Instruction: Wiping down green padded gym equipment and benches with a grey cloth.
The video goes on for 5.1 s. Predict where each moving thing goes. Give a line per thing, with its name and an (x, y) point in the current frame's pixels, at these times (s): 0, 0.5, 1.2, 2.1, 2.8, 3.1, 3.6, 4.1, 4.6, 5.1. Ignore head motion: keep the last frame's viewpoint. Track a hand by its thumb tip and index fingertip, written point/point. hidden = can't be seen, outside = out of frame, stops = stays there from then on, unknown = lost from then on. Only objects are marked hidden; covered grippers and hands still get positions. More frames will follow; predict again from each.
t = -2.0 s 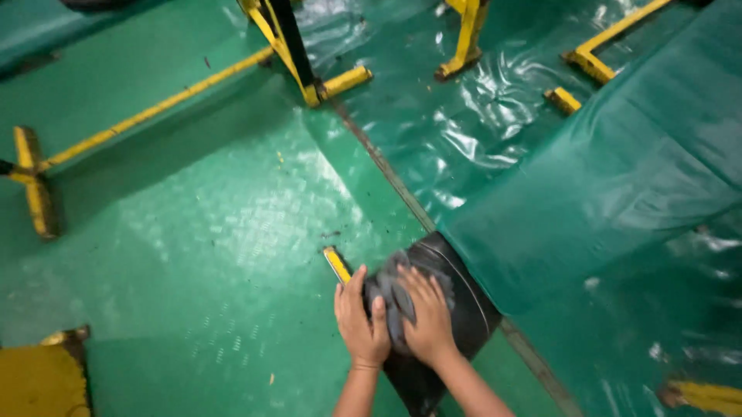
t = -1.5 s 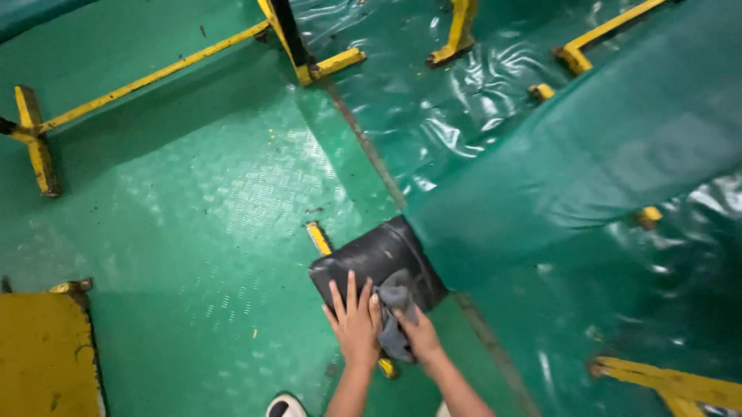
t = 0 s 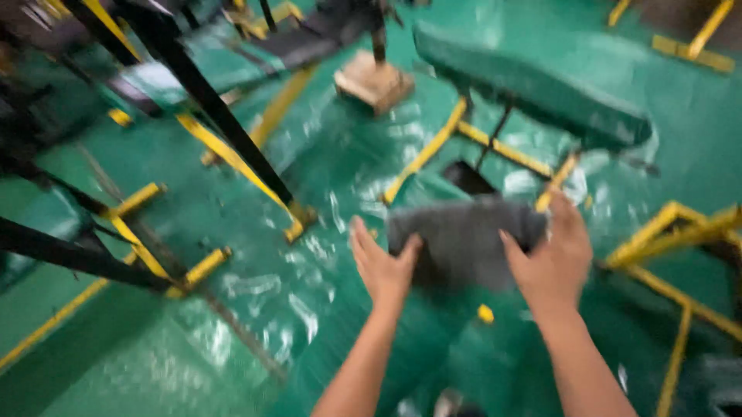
grey cloth: (466, 243) (458, 172) (498, 214) (449, 223) (455, 228) (429, 264) (437, 251) (441, 202) (429, 220) (411, 284)
left hand: (414, 237)/(356, 219) (446, 172)/(422, 154) (479, 249)/(459, 218) (440, 211)/(442, 181) (434, 208)/(440, 178) (409, 263)/(413, 231) (446, 274)/(415, 226) (442, 199)/(440, 192) (427, 238)/(404, 196) (423, 311)/(392, 269)
right hand: (503, 239)/(555, 201) (461, 167)/(464, 139) (499, 236)/(485, 207) (442, 222)/(468, 200) (441, 224)/(458, 201) (409, 307)/(431, 266) (431, 282)/(466, 250) (434, 192)/(454, 210) (409, 238)/(435, 199) (414, 320)/(423, 285)

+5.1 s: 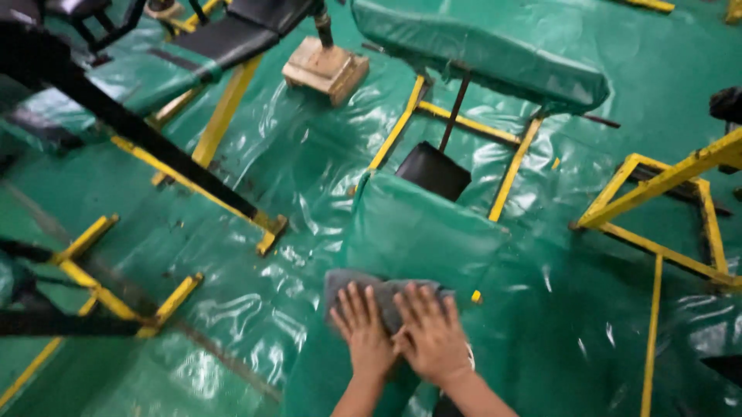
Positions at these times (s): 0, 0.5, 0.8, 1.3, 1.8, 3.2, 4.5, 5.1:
grey cloth: (388, 301) (388, 211) (377, 208) (365, 358) (453, 308) (416, 159) (407, 240) (397, 213)
left hand: (407, 326)/(366, 288) (390, 217)/(360, 189) (377, 221)/(344, 199) (390, 376)/(350, 347) (434, 325)/(437, 277) (386, 181)/(363, 179) (373, 300)/(366, 291) (374, 267)/(360, 262)
right hand: (398, 340)/(401, 301) (387, 221)/(408, 200) (364, 224)/(375, 184) (384, 395)/(374, 350) (484, 324)/(478, 298) (415, 126)/(394, 150) (449, 288)/(407, 282) (431, 259)/(391, 249)

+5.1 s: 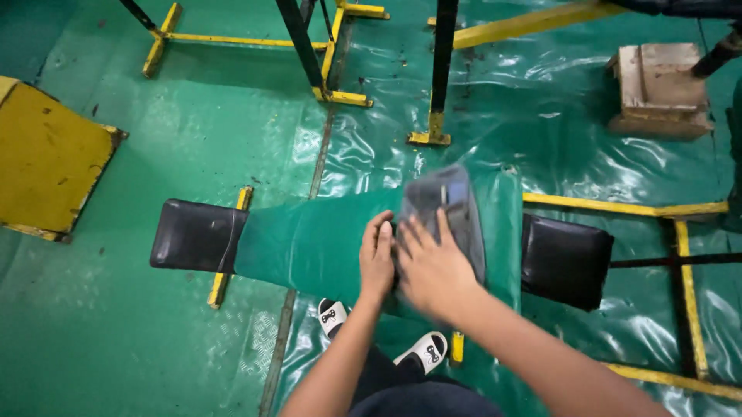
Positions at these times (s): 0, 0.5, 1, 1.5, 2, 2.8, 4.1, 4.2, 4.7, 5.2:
grey cloth: (443, 229) (480, 237) (401, 246) (462, 245) (472, 312) (666, 351) (559, 225) (573, 237) (593, 238) (567, 205)
left hand: (381, 228)/(386, 215) (401, 238)/(387, 209) (348, 247)/(358, 221) (367, 278)/(392, 257) (446, 278)/(464, 257) (686, 285)/(675, 264) (507, 235)/(492, 225) (512, 230)/(495, 220) (539, 219)/(523, 205) (511, 221)/(507, 225)
right hand: (405, 282)/(401, 238) (427, 285)/(435, 216) (356, 258)/(372, 226) (467, 215)/(517, 230) (466, 290)/(524, 284) outside/(732, 337) (546, 250)/(547, 221) (569, 266)/(565, 238) (584, 262)/(588, 233) (549, 219)/(556, 195)

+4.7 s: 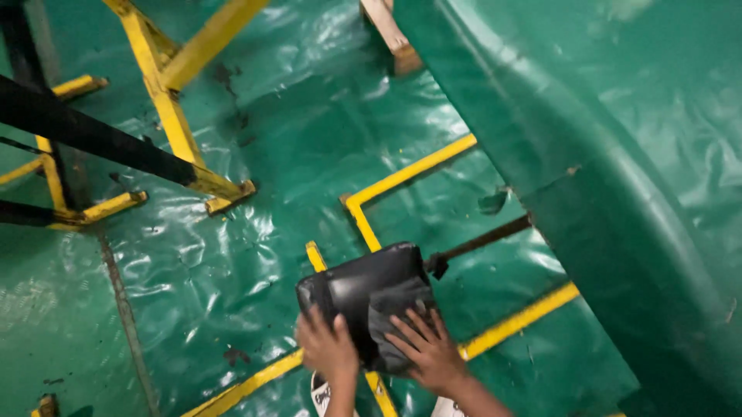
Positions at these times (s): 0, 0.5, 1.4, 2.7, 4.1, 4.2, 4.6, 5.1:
grey cloth: (401, 324) (353, 297) (427, 318) (549, 415) (678, 365) (668, 344) (656, 326) (693, 348)
left hand: (340, 319)/(316, 307) (316, 332)/(325, 321) (348, 336)/(316, 337) (559, 384)/(563, 351) outside outside outside outside
right hand: (407, 361)/(389, 328) (341, 331)/(333, 293) (436, 353)/(415, 316) outside/(576, 407) (655, 358)/(670, 325) (661, 327)/(671, 306) (628, 324)/(639, 289) (668, 334)/(683, 301)

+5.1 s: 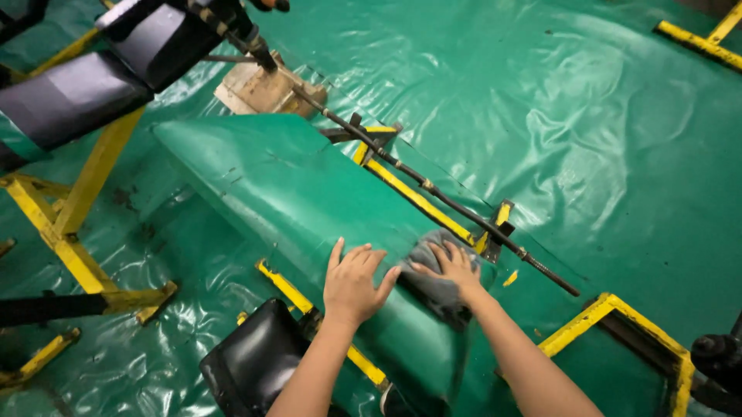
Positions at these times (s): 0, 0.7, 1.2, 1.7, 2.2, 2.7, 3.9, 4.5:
grey cloth: (441, 273) (382, 311) (318, 188) (270, 125) (249, 118) (301, 177) (262, 110) (333, 221)
left hand: (397, 270)/(383, 253) (341, 265)/(349, 247) (284, 189)/(277, 171) (241, 125)/(231, 106) (227, 138)/(223, 131) (315, 170)/(274, 170) (266, 101)/(221, 98) (348, 220)/(296, 211)
right hand: (416, 271)/(430, 245) (355, 334)/(366, 275) (287, 213)/(286, 172) (244, 148)/(237, 109) (232, 142)/(230, 102) (319, 173)/(308, 152) (271, 102)/(263, 82) (358, 223)/(348, 195)

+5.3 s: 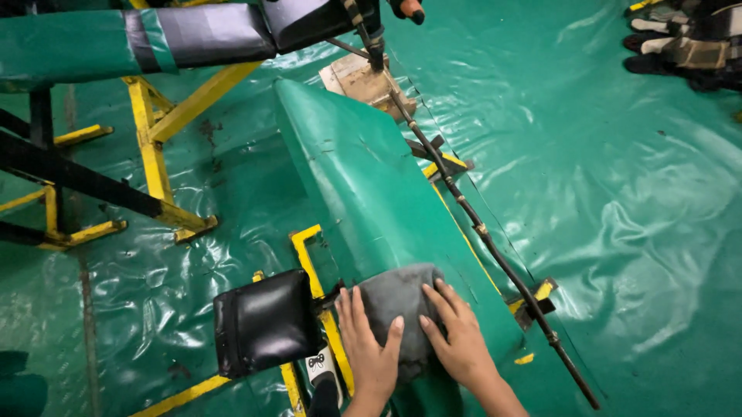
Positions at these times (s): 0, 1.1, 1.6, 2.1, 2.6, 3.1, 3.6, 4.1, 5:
grey cloth: (397, 310) (393, 196) (352, 117) (337, 109) (359, 231) (401, 286) (389, 202) (382, 139) (345, 78)
left hand: (399, 322)/(354, 293) (396, 196)/(348, 186) (355, 116)/(315, 111) (344, 102)/(306, 94) (376, 235)/(335, 211) (415, 296)/(369, 263) (398, 201)/(339, 187) (390, 138)/(345, 129) (353, 79)/(325, 62)
right hand: (423, 322)/(426, 288) (394, 221)/(407, 179) (351, 133)/(352, 104) (336, 105)/(341, 88) (373, 243)/(373, 212) (410, 315)/(419, 272) (408, 214)/(402, 188) (375, 145)/(379, 112) (352, 84)/(356, 68)

